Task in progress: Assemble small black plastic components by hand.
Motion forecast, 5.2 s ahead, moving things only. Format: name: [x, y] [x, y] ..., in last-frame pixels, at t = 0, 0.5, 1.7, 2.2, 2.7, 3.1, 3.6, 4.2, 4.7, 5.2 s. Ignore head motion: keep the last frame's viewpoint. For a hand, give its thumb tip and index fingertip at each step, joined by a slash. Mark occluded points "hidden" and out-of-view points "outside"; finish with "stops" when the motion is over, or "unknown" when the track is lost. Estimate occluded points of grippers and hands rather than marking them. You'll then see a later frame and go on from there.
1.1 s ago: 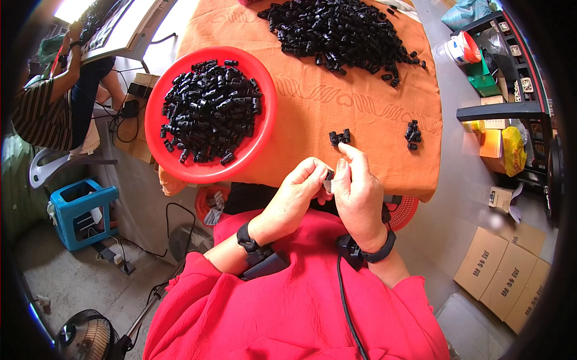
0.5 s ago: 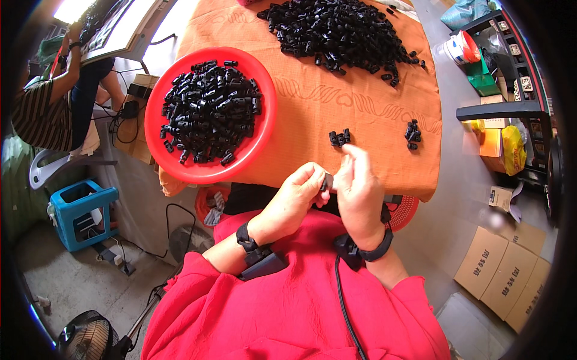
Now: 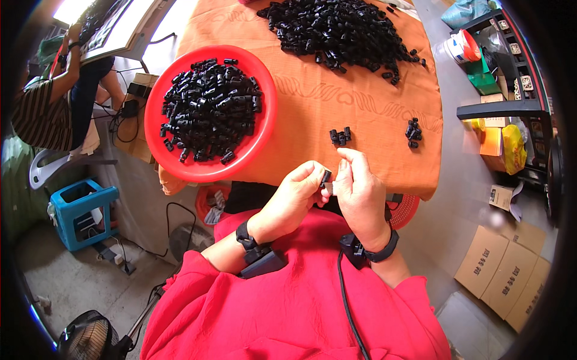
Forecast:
flat blade tool with white and blue wrapping: [330, 188] [346, 176] [337, 199] [332, 186] [333, 183] [335, 180] [334, 187] [332, 183] [333, 180] [324, 200]
left hand: [321, 169]/[329, 177] [323, 170]/[328, 181] [321, 162]/[327, 173] [323, 163]/[330, 174] [323, 163]/[331, 174] [322, 165]/[328, 176] [320, 164]/[327, 175] [320, 166]/[325, 177] [319, 167]/[323, 178] [313, 161]/[317, 173]
right hand: [342, 165]/[343, 154] [357, 157]/[355, 148] [339, 165]/[332, 169] [342, 158]/[342, 157] [344, 157]/[344, 157] [351, 156]/[351, 152] [342, 159]/[341, 158] [342, 158]/[341, 157] [348, 155]/[347, 152] [324, 171]/[328, 170]

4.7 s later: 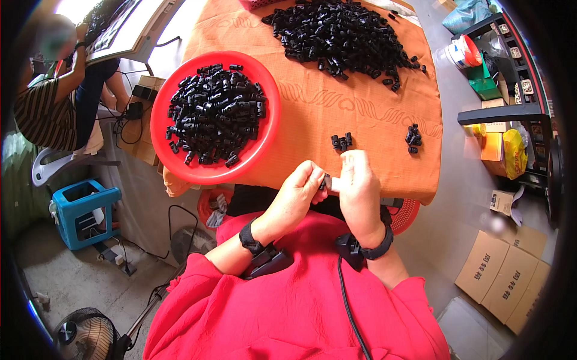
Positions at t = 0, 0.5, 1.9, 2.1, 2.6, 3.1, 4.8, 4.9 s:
flat blade tool with white and blue wrapping: [334, 184] [325, 203] [329, 213] [347, 199] [349, 193] [368, 136] [368, 118] [366, 118]
small bunch of black plastic pieces: [342, 141] [342, 141] [342, 141] [342, 141] [342, 141] [344, 136] [337, 89] [338, 89]
left hand: [320, 171]/[324, 182] [315, 165]/[318, 177] [316, 167]/[320, 178] [287, 150]/[284, 151] [326, 157]/[335, 133] [339, 142]/[340, 121] [322, 104]/[319, 89] [326, 104]/[323, 87]
right hand: [349, 160]/[348, 157] [325, 175]/[329, 174] [327, 181]/[326, 174] [345, 172]/[343, 164] [355, 168]/[352, 164] [362, 140]/[367, 126] [363, 128]/[371, 113] [363, 128]/[371, 112]

